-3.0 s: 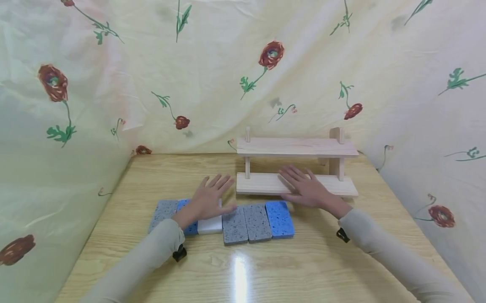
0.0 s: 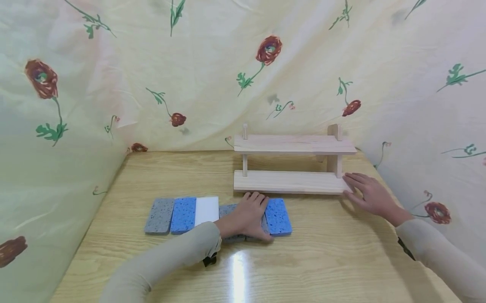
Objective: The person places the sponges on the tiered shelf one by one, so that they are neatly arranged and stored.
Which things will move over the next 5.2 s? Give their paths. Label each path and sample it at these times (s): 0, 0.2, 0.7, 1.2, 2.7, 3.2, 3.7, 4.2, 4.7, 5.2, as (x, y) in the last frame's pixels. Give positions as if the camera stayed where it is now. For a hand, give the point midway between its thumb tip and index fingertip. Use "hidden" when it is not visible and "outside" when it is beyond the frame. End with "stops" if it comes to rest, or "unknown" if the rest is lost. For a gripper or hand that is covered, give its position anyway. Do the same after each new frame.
blue speckled sponge: (278, 217) (278, 217) (281, 220) (281, 220) (284, 224) (284, 222) (282, 204) (282, 175) (285, 157) (294, 145)
left hand: (279, 219) (280, 218) (282, 219) (283, 219) (285, 221) (286, 218) (284, 201) (283, 174) (286, 157) (294, 144)

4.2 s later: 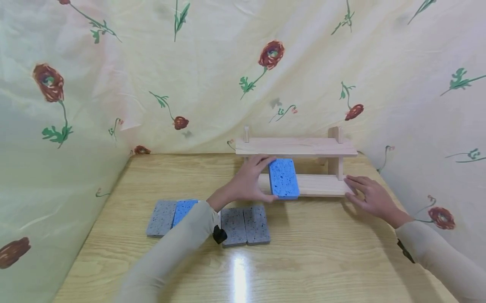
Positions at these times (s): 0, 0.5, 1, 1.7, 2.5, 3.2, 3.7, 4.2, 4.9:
blue speckled sponge: (284, 178) (287, 161) (296, 148) (304, 145) (312, 142) (316, 143) stops
left hand: (285, 178) (289, 161) (297, 148) (305, 145) (313, 142) stops

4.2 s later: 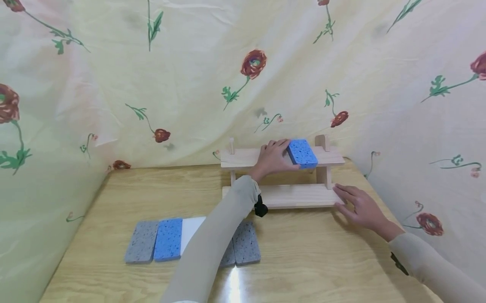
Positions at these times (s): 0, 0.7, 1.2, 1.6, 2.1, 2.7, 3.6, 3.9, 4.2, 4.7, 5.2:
left hand: (303, 154) (302, 152) (297, 153) (294, 162) (285, 178) (262, 204) (249, 237) stops

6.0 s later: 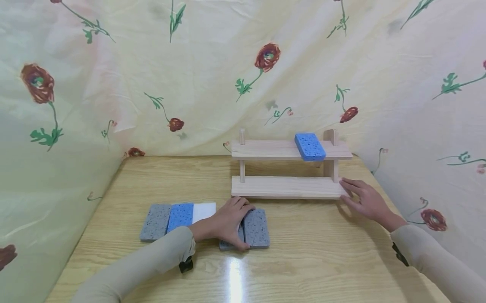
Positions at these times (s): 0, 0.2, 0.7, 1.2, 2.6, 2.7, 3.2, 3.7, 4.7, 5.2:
gray speckled sponge: (257, 228) (257, 228) (260, 229) (265, 216) (271, 183) (271, 182) (276, 167) (279, 155) (280, 147) (281, 147)
left hand: (261, 227) (262, 226) (266, 225) (270, 215) (275, 182) (274, 181) (278, 167) (281, 155) (283, 147) (285, 147)

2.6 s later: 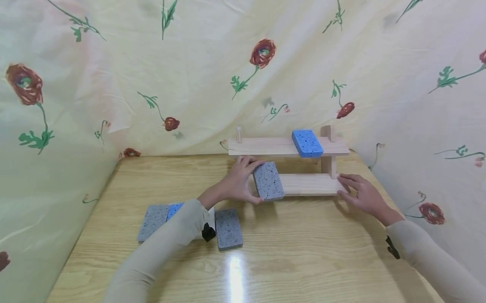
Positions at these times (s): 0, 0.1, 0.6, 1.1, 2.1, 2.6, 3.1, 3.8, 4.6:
gray speckled sponge: (268, 181) (268, 181) (273, 165) (277, 153) (277, 145) (278, 145) (280, 144) stops
left hand: (272, 180) (272, 179) (276, 165) (278, 153) (280, 144) (282, 144) stops

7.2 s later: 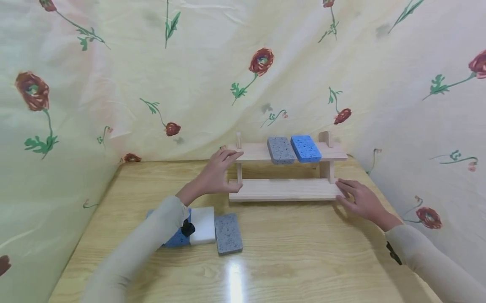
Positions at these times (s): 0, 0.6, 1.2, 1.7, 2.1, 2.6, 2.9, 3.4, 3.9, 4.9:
left hand: (251, 169) (239, 189) (233, 213) (232, 226) (232, 230) (234, 230) (234, 228) stops

